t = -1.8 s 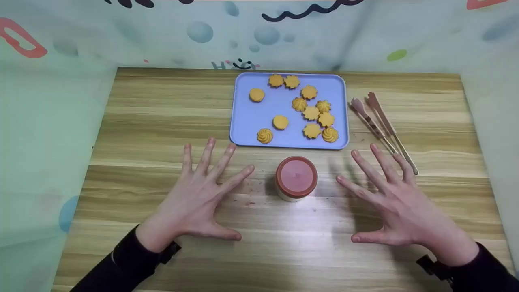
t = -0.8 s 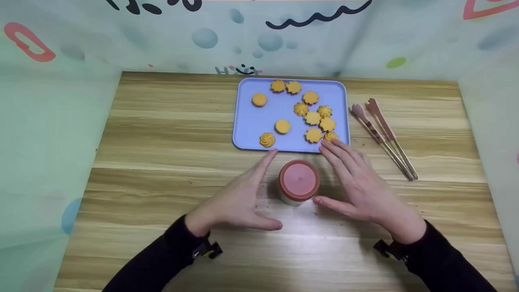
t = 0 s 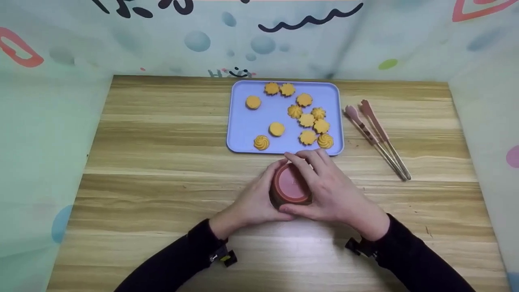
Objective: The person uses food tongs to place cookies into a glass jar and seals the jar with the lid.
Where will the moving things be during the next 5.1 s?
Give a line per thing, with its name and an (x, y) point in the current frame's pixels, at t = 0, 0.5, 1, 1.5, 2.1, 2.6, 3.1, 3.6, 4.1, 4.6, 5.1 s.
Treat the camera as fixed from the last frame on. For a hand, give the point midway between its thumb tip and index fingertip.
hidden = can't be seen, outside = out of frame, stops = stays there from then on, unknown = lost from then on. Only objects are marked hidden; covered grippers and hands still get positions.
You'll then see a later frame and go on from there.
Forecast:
clear glass jar: (290, 190) (291, 188) (296, 180) (295, 174) (295, 172) (294, 173) (293, 179) (290, 169) stops
reddish-brown jar lid: (294, 182) (298, 183) (303, 174) (304, 168) (306, 167) (305, 168) (306, 174) (302, 163) stops
left hand: (291, 181) (296, 181) (297, 170) (299, 164) (301, 163) (300, 164) (301, 173) (295, 157) (296, 161) (296, 158) (298, 163)
right hand: (285, 176) (288, 176) (291, 168) (291, 162) (292, 161) (293, 163) (295, 167) (298, 151) (297, 161) (299, 148) (296, 158)

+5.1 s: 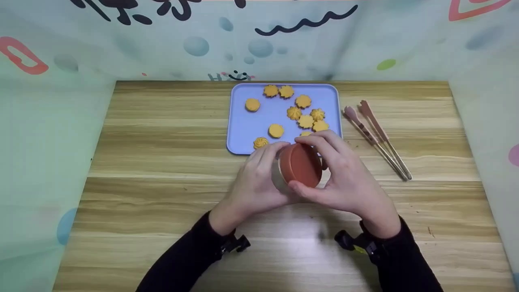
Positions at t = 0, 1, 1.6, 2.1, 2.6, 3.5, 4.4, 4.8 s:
reddish-brown jar lid: (302, 166) (308, 171) (301, 171) (320, 160) (323, 159) (332, 156) (321, 173) (318, 173)
left hand: (295, 164) (298, 166) (295, 166) (298, 171) (288, 175) stops
right hand: (293, 159) (300, 158) (296, 165) (317, 153) (322, 152) (332, 150) (328, 170) (318, 167)

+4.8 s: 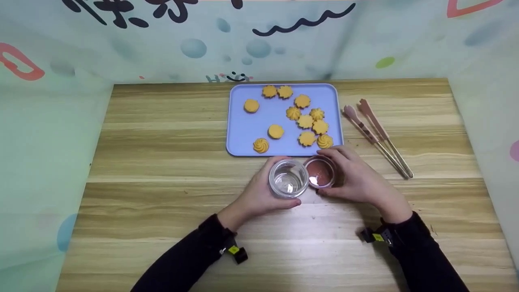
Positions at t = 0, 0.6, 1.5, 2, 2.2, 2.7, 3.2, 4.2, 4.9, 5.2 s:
reddish-brown jar lid: (319, 173) (333, 179) stops
pink food tongs: (377, 138) (377, 138) (375, 131) (364, 114) (339, 113) (332, 133) (315, 130) (305, 139) (318, 133) (332, 144)
smooth round cookie: (276, 131) (276, 131) (276, 131) (276, 131) (276, 131) (276, 131) (276, 131) (277, 132) (286, 127) (292, 139)
right hand: (319, 167) (334, 173) (374, 127) (362, 112) (343, 112) (337, 133) (318, 131) (309, 140) (320, 136) (340, 146)

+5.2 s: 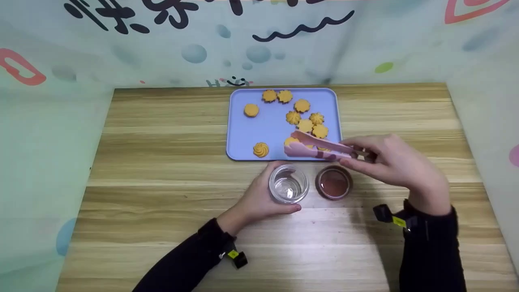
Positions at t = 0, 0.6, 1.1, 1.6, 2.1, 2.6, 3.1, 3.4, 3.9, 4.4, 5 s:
pink food tongs: (332, 151) (330, 179) (328, 181) (328, 180) (330, 174) (342, 132) (338, 132) (334, 134) (333, 134) (329, 138) (329, 136)
smooth round cookie: (292, 144) (286, 179) (285, 180) (284, 180) (280, 188) stops
right hand: (340, 151) (334, 178) (331, 180) (332, 181) (334, 172) (345, 130) (337, 129) (334, 133) (335, 132) (332, 137) (333, 136)

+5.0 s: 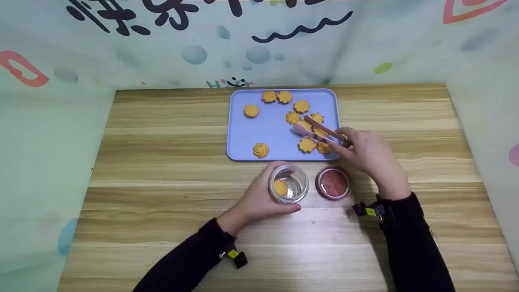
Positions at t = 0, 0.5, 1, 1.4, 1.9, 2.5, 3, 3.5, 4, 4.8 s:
pink food tongs: (328, 136) (332, 134) (336, 151) (333, 171) (333, 179) (332, 181) (331, 180) (337, 157) (353, 120) (339, 132)
flower-shaped cookie: (304, 127) (303, 123) (293, 143) (287, 167) (288, 180) (290, 182) (289, 186) (292, 192) stops
right hand: (332, 136) (336, 132) (343, 150) (339, 170) (335, 176) (333, 179) (332, 180) (340, 154) (353, 121) (340, 130)

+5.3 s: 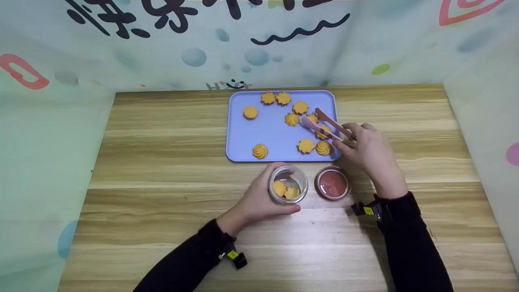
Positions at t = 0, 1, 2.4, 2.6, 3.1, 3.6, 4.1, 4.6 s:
pink food tongs: (335, 131) (337, 130) (344, 127) (340, 129) (336, 130) (337, 128) (329, 172) (330, 180)
ridged star-shaped cookie: (311, 119) (312, 119) (313, 117) (315, 116) (314, 116) (307, 112) (288, 174) (289, 182)
right hand: (337, 130) (340, 130) (343, 126) (340, 128) (336, 131) (338, 130) (334, 170) (332, 176)

